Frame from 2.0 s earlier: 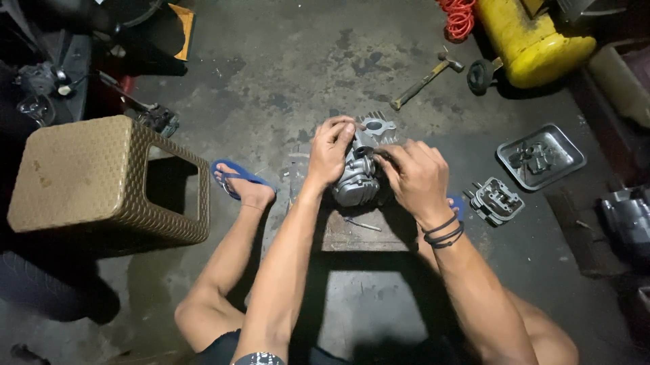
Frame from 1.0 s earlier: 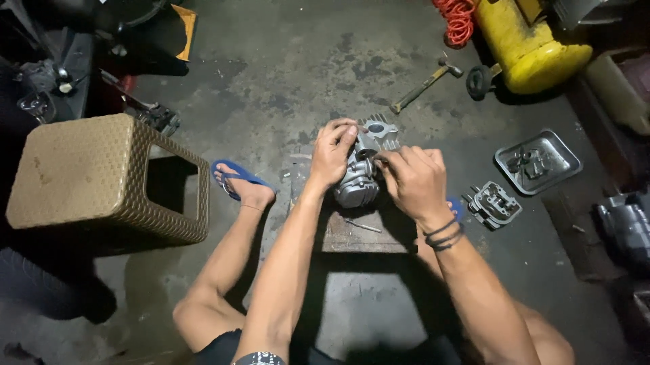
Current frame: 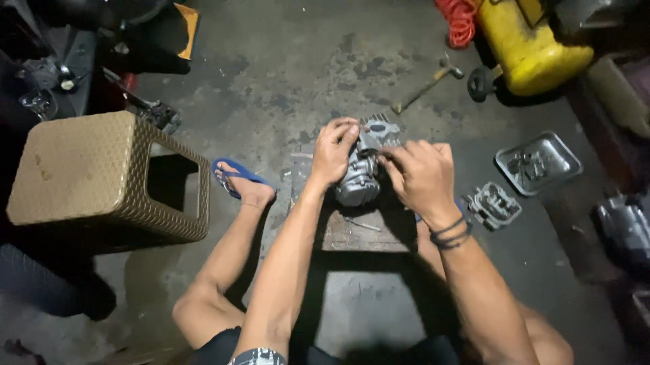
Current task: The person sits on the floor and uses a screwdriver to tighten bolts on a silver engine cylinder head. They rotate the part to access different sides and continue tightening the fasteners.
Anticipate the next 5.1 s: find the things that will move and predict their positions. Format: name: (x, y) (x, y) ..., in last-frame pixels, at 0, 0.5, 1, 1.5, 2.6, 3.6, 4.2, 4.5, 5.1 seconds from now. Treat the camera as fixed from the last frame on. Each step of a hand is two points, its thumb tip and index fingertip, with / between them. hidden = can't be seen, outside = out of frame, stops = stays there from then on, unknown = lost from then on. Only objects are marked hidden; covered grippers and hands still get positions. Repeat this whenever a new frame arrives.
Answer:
small metal screwdriver: (384, 155) (383, 160) (383, 160) (393, 157) (392, 158) (398, 170) (393, 186) (391, 187) (394, 194)
right hand: (381, 165)/(382, 157) (378, 164)/(384, 158) (377, 162)/(381, 159) (386, 159)/(388, 153) (385, 158)/(385, 153) (387, 164)/(387, 158) (387, 182)/(385, 177) (384, 182)/(383, 176) (384, 192)/(382, 187)

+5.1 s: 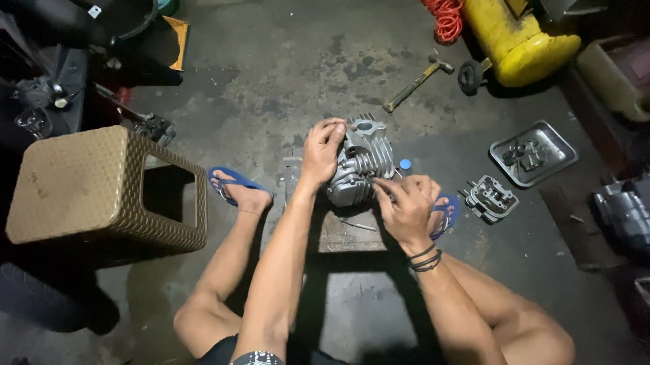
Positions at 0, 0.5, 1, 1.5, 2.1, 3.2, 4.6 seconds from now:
right hand: (376, 187)/(373, 182) (377, 184)/(377, 180) (372, 185)/(375, 185) (378, 189)/(383, 194) (375, 187)/(384, 193) (382, 183)/(392, 195) (373, 186)/(381, 192)

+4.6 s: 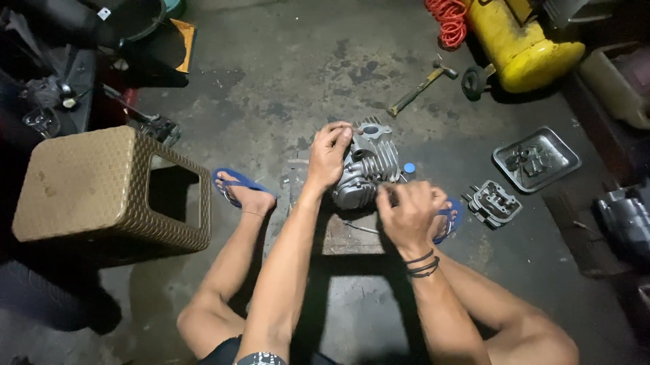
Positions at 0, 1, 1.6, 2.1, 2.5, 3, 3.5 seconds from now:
right hand: (380, 188)/(387, 195) (381, 187)/(390, 196) (387, 189)/(394, 200) (386, 193)/(392, 201) (385, 196)/(390, 204) (395, 191)/(401, 199) (387, 201)/(393, 204)

